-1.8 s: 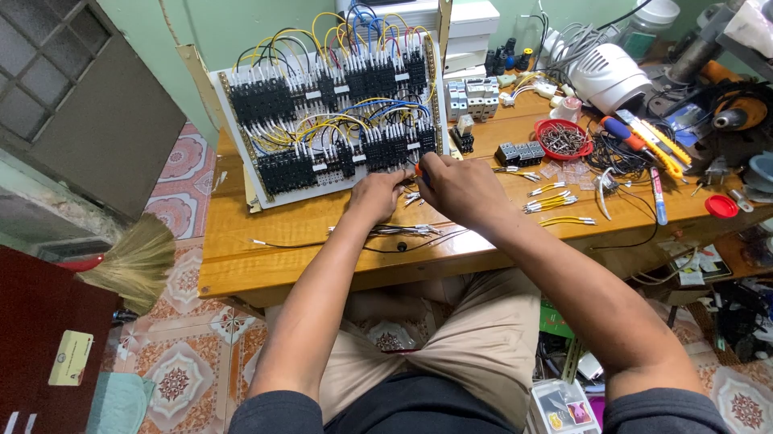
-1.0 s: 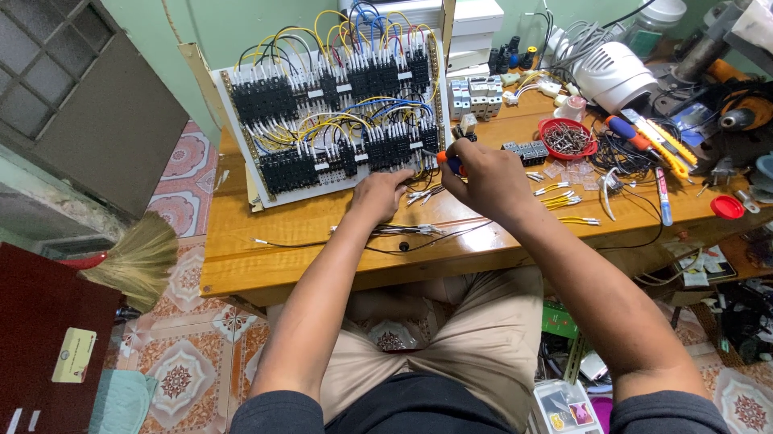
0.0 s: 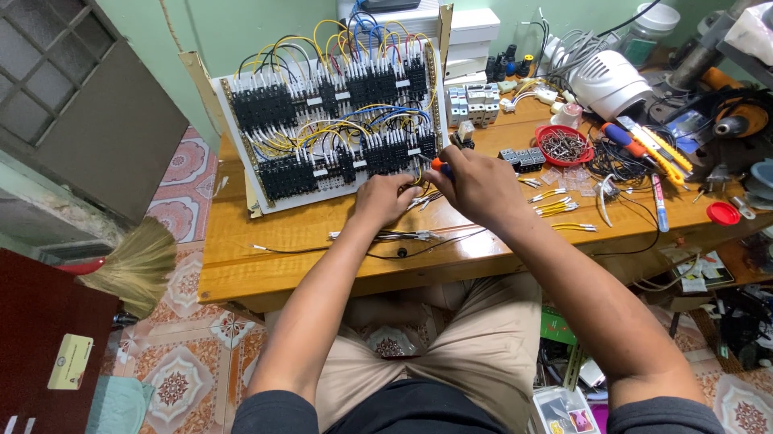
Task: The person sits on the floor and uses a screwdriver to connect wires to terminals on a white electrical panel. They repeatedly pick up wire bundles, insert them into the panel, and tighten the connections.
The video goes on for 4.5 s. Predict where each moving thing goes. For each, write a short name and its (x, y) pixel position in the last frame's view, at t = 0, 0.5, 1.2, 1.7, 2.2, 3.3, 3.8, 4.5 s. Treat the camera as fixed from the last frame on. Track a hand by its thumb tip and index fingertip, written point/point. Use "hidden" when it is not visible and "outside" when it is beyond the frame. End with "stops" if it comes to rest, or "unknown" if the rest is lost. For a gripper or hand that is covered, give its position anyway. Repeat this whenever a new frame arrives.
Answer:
orange and blue screwdriver: (443, 166) (440, 166) (438, 165) (444, 163) (436, 168) (436, 165) (437, 171) (467, 284)
short yellow wire with white ends: (414, 183) (419, 177) (416, 176) (354, 198) (328, 210) (331, 210) (331, 213) (365, 236)
left hand: (416, 191)/(417, 182) (419, 181)/(418, 182) (411, 189)/(413, 187) (358, 212)/(356, 213) (324, 220)/(326, 220) (322, 221)/(327, 216) (322, 224)/(329, 218) (359, 245)/(360, 243)
right hand: (433, 172)/(444, 163) (439, 178)/(434, 175) (438, 175)/(443, 164) (441, 172)/(445, 145) (438, 182)/(432, 151) (431, 170)/(436, 154) (431, 174)/(442, 168) (441, 285)/(444, 264)

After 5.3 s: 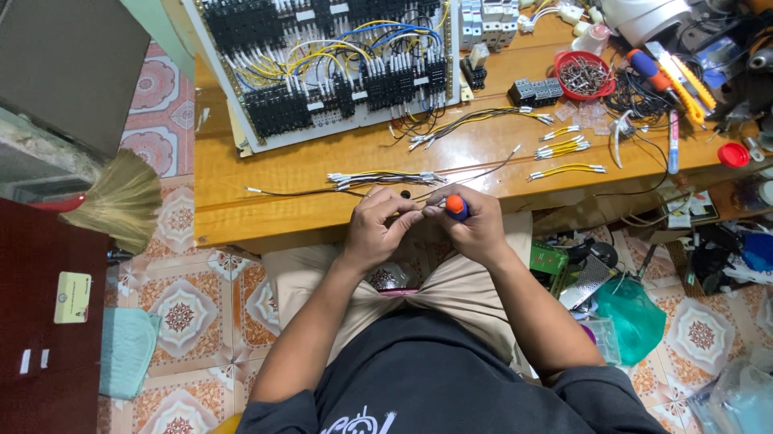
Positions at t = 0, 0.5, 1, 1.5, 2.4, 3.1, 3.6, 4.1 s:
orange and blue screwdriver: (455, 207) (506, 207) (569, 237) (532, 255) (528, 255) (523, 250) (539, 257) (526, 150)
short yellow wire with white ends: (419, 206) (464, 202) (550, 132) (565, 129) hidden hidden hidden hidden
left hand: (419, 211)/(421, 208) (457, 205)/(454, 203) (542, 139)/(540, 140) (553, 137)/(558, 134) (545, 126)/(538, 124) (412, 127)/(407, 105) (403, 126)/(408, 117) (414, 123)/(422, 102)
right hand: (424, 208)/(428, 200) (472, 204)/(474, 199) (540, 231)/(541, 220) (513, 253)/(511, 246) (509, 251)/(508, 247) (506, 245)/(506, 252) (521, 267)/(517, 253) (513, 157)/(526, 138)

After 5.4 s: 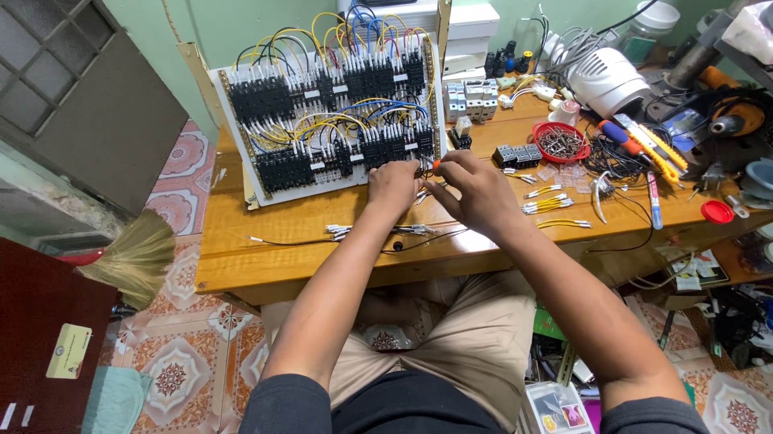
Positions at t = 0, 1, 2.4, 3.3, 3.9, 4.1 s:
left hand: (418, 180)/(421, 167) (417, 178)/(421, 173) (391, 197)/(393, 192) (398, 188)/(396, 195) stops
right hand: (434, 181)/(439, 175) (439, 171)/(437, 168) (438, 173)/(442, 163) (439, 169)/(442, 157) (439, 175)/(445, 169) (439, 173)/(447, 165)

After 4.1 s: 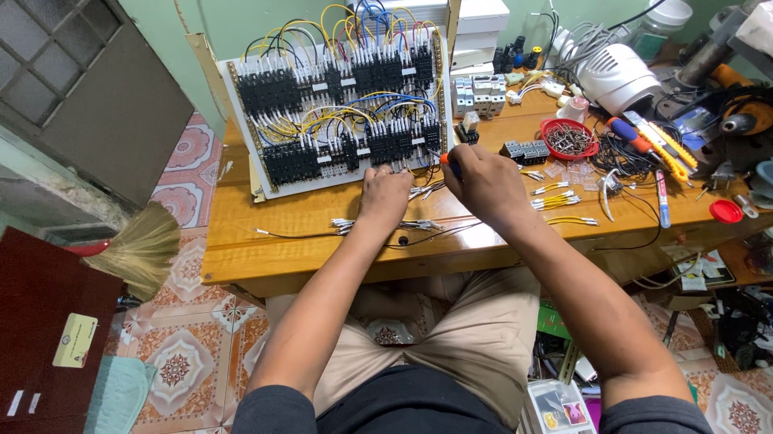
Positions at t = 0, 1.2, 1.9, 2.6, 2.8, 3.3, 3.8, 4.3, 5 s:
orange and blue screwdriver: (449, 160) (422, 166) (423, 162) (424, 157) (420, 162) (413, 167) (411, 161) (405, 168) (415, 165)
short black wire with white ends: hidden hidden hidden hidden hidden hidden hidden (398, 171) (325, 183)
left hand: (406, 178)/(406, 191) (404, 180)/(407, 184) (403, 189)/(409, 189) (405, 186)/(406, 196) (411, 187)/(411, 196) (406, 189)/(409, 197) (406, 187)/(410, 195) (402, 195)/(408, 197) (330, 182)/(333, 185)
right hand: (448, 168)/(456, 160) (424, 177)/(432, 172) (415, 174)/(410, 171) (408, 170)/(410, 159) (410, 178)/(398, 162) (402, 173)/(411, 166) (412, 170)/(405, 157) (411, 180)/(410, 171) (408, 179)/(411, 161)

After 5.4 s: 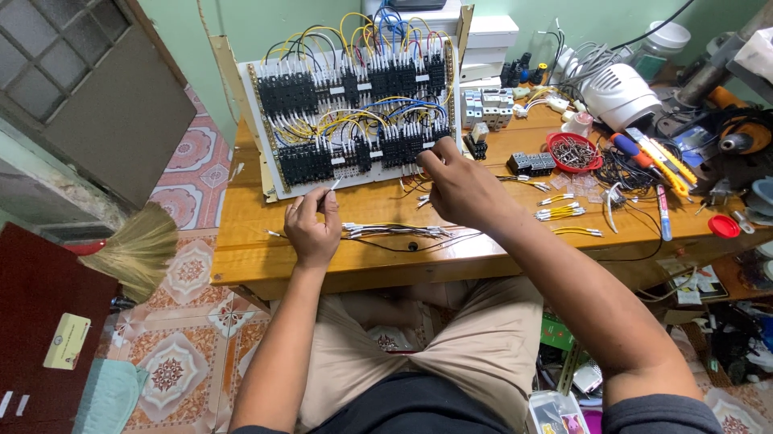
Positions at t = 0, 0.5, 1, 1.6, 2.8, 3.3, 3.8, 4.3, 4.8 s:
orange and blue screwdriver: (429, 170) (428, 169) (430, 169) (430, 174) (507, 290) (507, 300) (516, 290) (501, 295) (517, 293)
short black wire with white ends: (329, 193) (334, 198) (333, 197) (333, 199) (467, 285) (468, 289) (474, 280) (470, 288) (484, 274)
left hand: (329, 191)/(330, 193) (335, 197)/(335, 195) (336, 195)/(335, 195) (335, 197)/(335, 195) (472, 283)/(475, 283) (460, 284)/(465, 285) (464, 286)/(464, 283) (459, 295)/(460, 288) (471, 276)/(470, 271)
right hand: (435, 184)/(430, 170) (426, 177)/(430, 164) (432, 177)/(431, 165) (431, 180)/(433, 168) (478, 285)/(473, 287) (479, 291)/(481, 294) (494, 278)/(496, 278) (486, 293)/(487, 287) (494, 282)/(497, 277)

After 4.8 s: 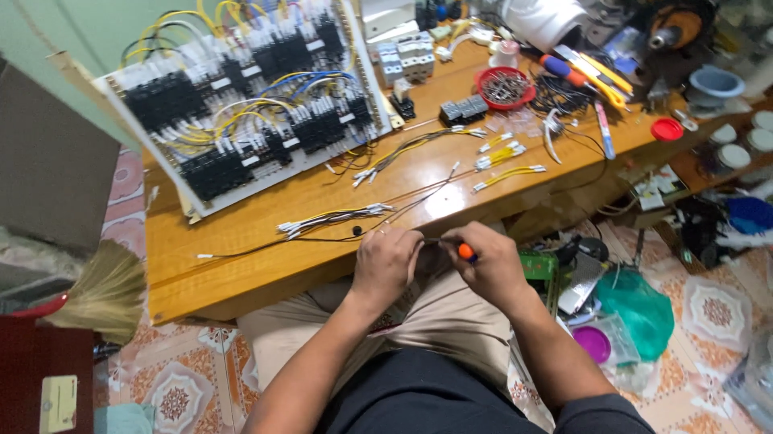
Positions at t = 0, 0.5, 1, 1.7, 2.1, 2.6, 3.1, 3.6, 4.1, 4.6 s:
orange and blue screwdriver: (467, 253) (556, 195) (560, 180) (599, 213) (593, 252) (586, 260) (568, 229) (413, 160) (370, 134) (367, 133)
short black wire with white ends: (432, 241) (501, 187) (513, 174) (512, 169) (513, 169) (504, 174) stops
left hand: (420, 246)/(419, 240) (473, 200)/(475, 195) (481, 187)/(483, 182) (482, 191)/(480, 175) (485, 190)/(484, 174) (483, 190)/(479, 169) (355, 166)/(347, 147) (359, 163)/(360, 140) stops
right hand: (444, 247)/(445, 241) (526, 187)/(529, 182) (539, 173)/(541, 166) (578, 201)/(583, 188) (569, 239)/(575, 228) (577, 267)/(576, 236) (536, 239)/(555, 208) (411, 169)/(417, 162) (366, 141)/(369, 136) (365, 144)/(365, 139)

